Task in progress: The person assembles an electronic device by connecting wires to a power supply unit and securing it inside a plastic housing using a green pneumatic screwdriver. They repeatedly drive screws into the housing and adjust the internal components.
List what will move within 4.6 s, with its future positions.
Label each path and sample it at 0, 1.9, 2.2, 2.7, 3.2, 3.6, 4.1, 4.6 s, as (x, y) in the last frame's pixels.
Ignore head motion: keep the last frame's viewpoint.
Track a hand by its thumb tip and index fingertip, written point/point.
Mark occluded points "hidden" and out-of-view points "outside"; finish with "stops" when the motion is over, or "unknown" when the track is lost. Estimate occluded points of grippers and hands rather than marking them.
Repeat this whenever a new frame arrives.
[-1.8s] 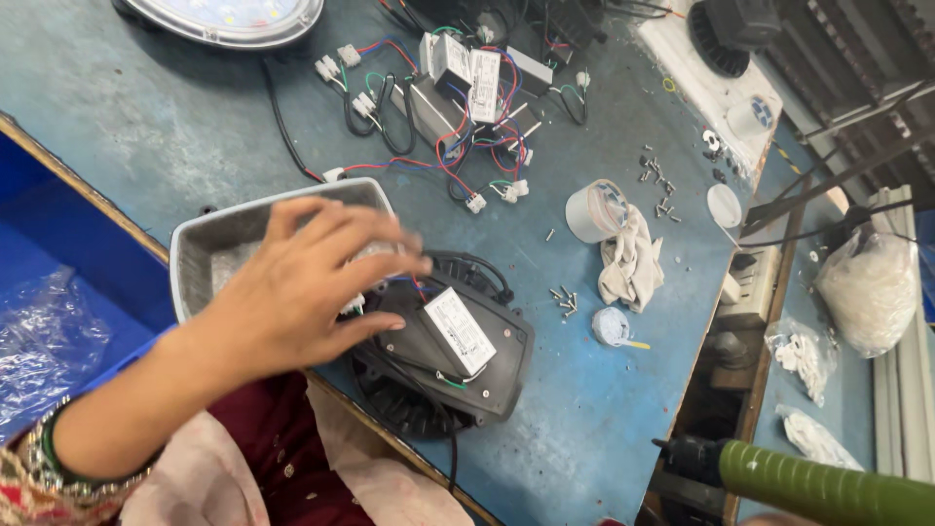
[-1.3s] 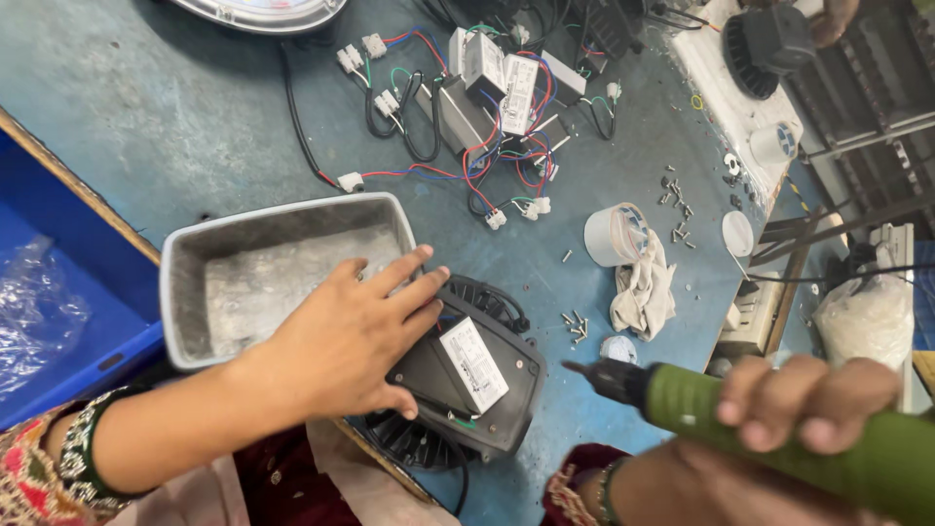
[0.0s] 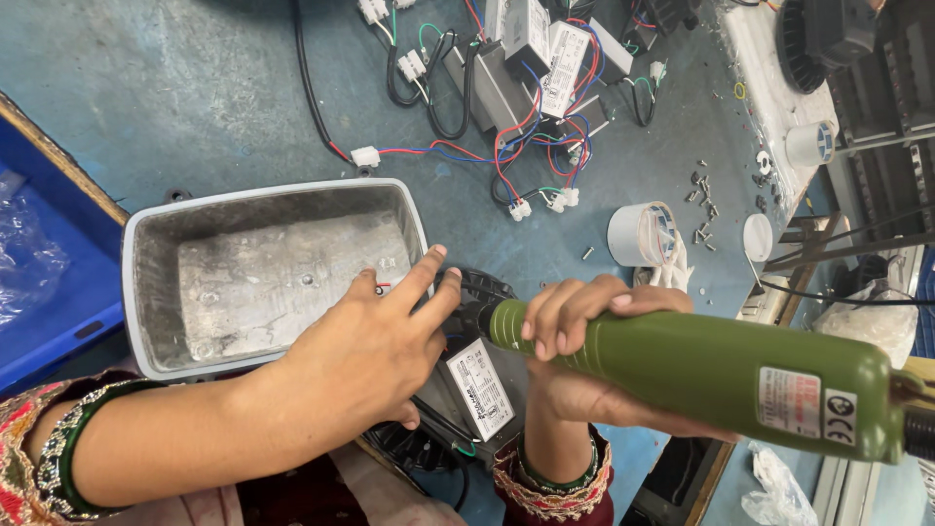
green pneumatic screwdriver: (694, 373) hidden hidden hidden hidden (661, 459) stops
power supply unit with white label: (479, 389) (479, 389) (476, 386) (481, 370) stops
left hand: (405, 426)/(416, 331) (453, 313)/(452, 308) (447, 320)/(447, 308) (453, 320)/(457, 310) (449, 324)/(454, 313) (448, 321)/(457, 309) stops

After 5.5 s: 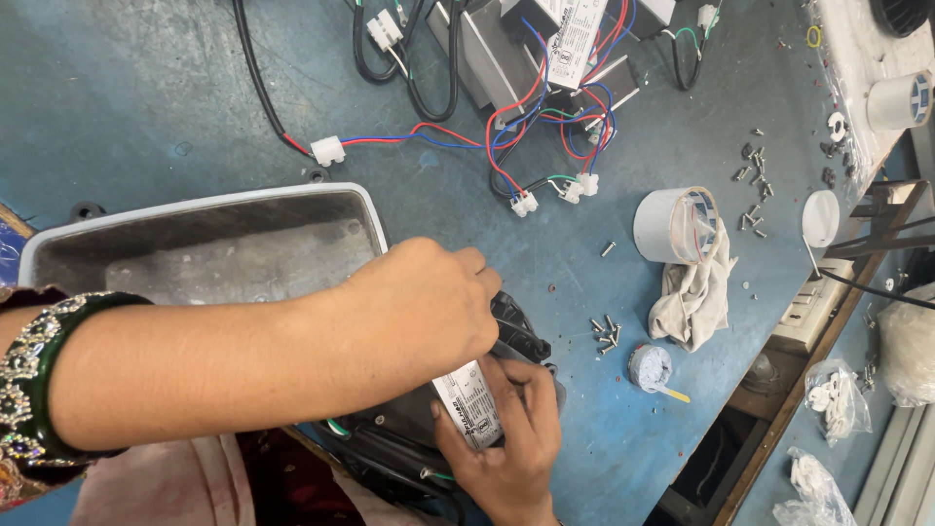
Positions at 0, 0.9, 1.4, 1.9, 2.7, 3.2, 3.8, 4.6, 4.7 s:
power supply unit with white label: (469, 402) (452, 393) (460, 392) (463, 395) (467, 395) (468, 396) (467, 398) (457, 405) (457, 404)
left hand: (430, 344)/(445, 329) (417, 321)/(428, 304) (437, 311)/(443, 299) (439, 320)/(447, 304) (442, 324)/(448, 308) (438, 322)/(451, 309) (438, 324)/(451, 313) (428, 329)/(439, 317) (428, 328)/(440, 319)
right hand: (442, 407)/(482, 357) (494, 448)/(518, 419) (445, 418)/(486, 368) (450, 423)/(488, 369) (451, 418)/(494, 372) (451, 419)/(495, 372) (446, 420)/(493, 373) (431, 424)/(480, 389) (431, 424)/(480, 390)

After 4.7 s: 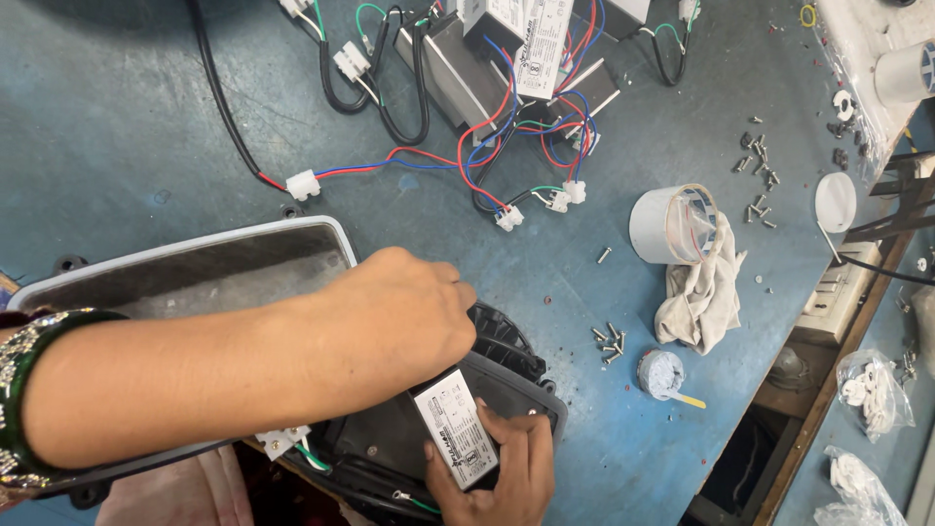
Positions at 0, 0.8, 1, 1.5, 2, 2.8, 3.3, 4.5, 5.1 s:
power supply unit with white label: (456, 428) (455, 432) (452, 431) (451, 439) (451, 439) (451, 439) (451, 439) (476, 404) (468, 415)
left hand: (421, 352)/(433, 341) (422, 359)/(440, 336) (411, 353)/(422, 331) (420, 336)/(424, 319) (379, 435)/(407, 358) (411, 355)/(421, 346) (427, 345)/(435, 331) outside/(501, 448) (477, 491)/(501, 467)
right hand: (436, 447)/(483, 409) (433, 438)/(482, 402) (433, 430)/(481, 397) (514, 474)/(588, 426) outside outside/(801, 500) outside/(734, 463) outside/(648, 385) outside/(641, 374)

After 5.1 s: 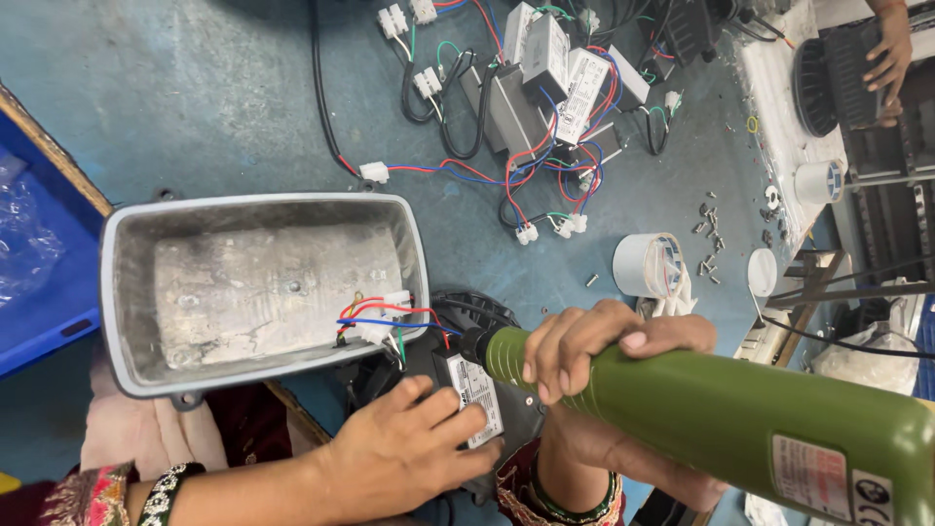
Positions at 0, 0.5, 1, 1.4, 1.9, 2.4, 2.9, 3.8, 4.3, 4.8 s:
green pneumatic screwdriver: (709, 413) (709, 348) (728, 379) outside (762, 496) (695, 478) (697, 495) outside outside outside
grey rectangular housing cover: (266, 292) (266, 292) (266, 292) (266, 292) (266, 292) (266, 292) (266, 292) (266, 292) (283, 252) (356, 365)
power supply unit with white label: (473, 396) (485, 381) (480, 370) (475, 367) (479, 372) (478, 386) (485, 406) (481, 391) stops
left hand: (467, 470)/(491, 449) (478, 453)/(505, 422) (471, 441)/(498, 418) (464, 430)/(495, 408) (483, 431)/(486, 398) (478, 448)/(488, 413) (474, 479)/(496, 412) (447, 384)/(480, 327) (216, 229)/(175, 130) (369, 390)/(376, 362)
right hand: (743, 508)/(639, 352) (763, 415)/(638, 310) (792, 462)/(651, 338) outside/(810, 517) (805, 498)/(787, 485) (789, 518)/(799, 499) outside/(796, 509) outside outside/(765, 521) outside

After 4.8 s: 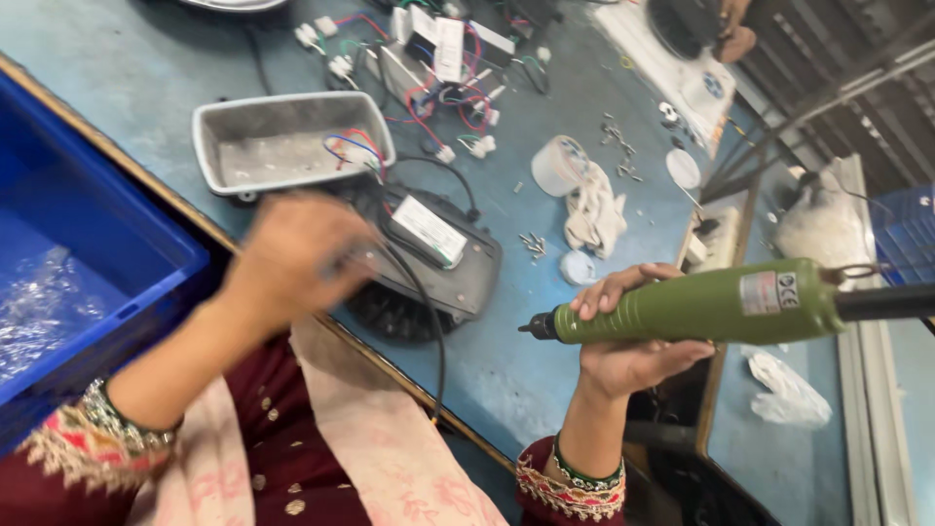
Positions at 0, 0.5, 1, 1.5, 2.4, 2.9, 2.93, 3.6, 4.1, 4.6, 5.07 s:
green pneumatic screwdriver: (694, 308) (755, 398) (736, 411) (737, 403) (734, 428) (687, 378) (686, 379) (697, 337) (698, 332) (697, 336) (696, 363)
grey rectangular housing cover: (294, 142) (294, 142) (294, 142) (294, 142) (294, 142) (294, 142) (294, 142) (294, 142) (334, 187) (342, 189) (342, 189)
power supply unit with white label: (428, 231) (428, 231) (428, 231) (472, 308) (480, 332) (486, 338) (487, 337) (467, 296) stops
black power cable: (437, 329) (437, 329) (437, 329) (437, 329) (437, 329) (437, 329) (437, 329) (437, 329) (330, 333) (269, 338) (362, 366)
left hand: (352, 254)/(348, 221) (398, 295)/(421, 274) (420, 358)/(443, 341) (459, 342)/(499, 286) (458, 355)/(497, 333) (468, 368)/(501, 340) (468, 367)/(501, 339) (380, 351)/(407, 317) (373, 294)/(342, 290) (330, 273)/(373, 271) (432, 332)/(478, 287)
right hand: (715, 362)/(643, 274) (743, 416)/(671, 324) (729, 447)/(649, 361) (739, 471)/(653, 382) outside/(676, 412) (722, 478)/(627, 372) (724, 480)/(628, 373) (751, 414)/(643, 335) (750, 399)/(650, 326) (742, 396)/(646, 325) (746, 435)/(659, 329)

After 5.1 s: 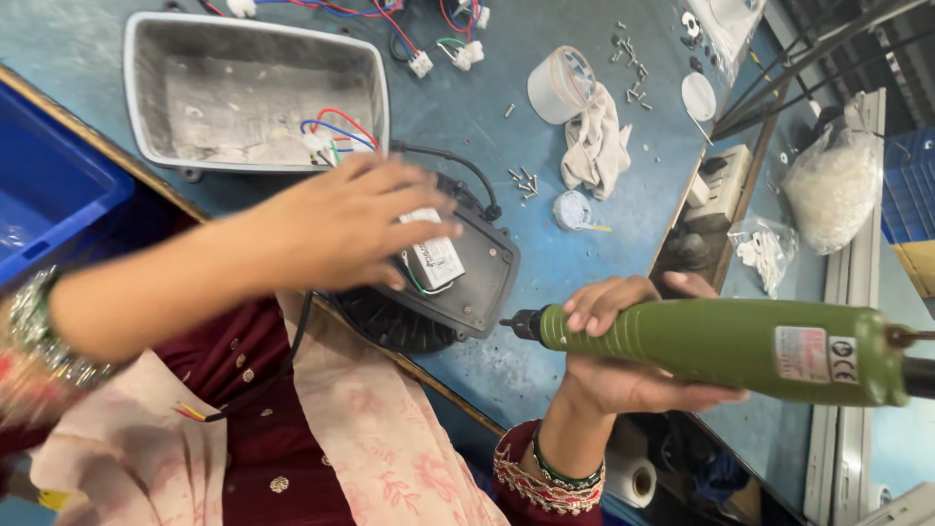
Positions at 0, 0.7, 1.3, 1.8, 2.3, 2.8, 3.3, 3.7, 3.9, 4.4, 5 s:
green pneumatic screwdriver: (716, 343) (703, 364) (674, 301) (776, 292) stops
grey rectangular housing cover: (257, 92) (257, 92) (257, 92) (277, 96) (311, 63) (366, 73) (332, 51) (441, 78) (470, 84) (427, 66) (389, 96)
power supply unit with white label: (431, 251) (449, 281) (451, 245) (451, 245) (451, 245) (445, 259) (430, 249) (438, 243) stops
left hand: (395, 281)/(449, 229) (423, 300)/(457, 261) (330, 235)/(344, 184) (227, 182)/(251, 158) (239, 143)/(253, 139) (283, 134)/(303, 136) (253, 146)/(255, 143) (330, 57)/(309, 61) (368, 46)/(353, 46) (370, 184)/(406, 135) (399, 145)/(411, 127)
right hand: (747, 408)/(662, 286) (727, 459)/(637, 333) (753, 398)/(642, 272) (508, 257)/(550, 190) (449, 274)/(447, 219) (440, 286)/(439, 230) (394, 266)/(423, 217) (459, 215)/(479, 203) (492, 175)/(535, 144) (477, 90)/(482, 65) (410, 121)/(430, 91)

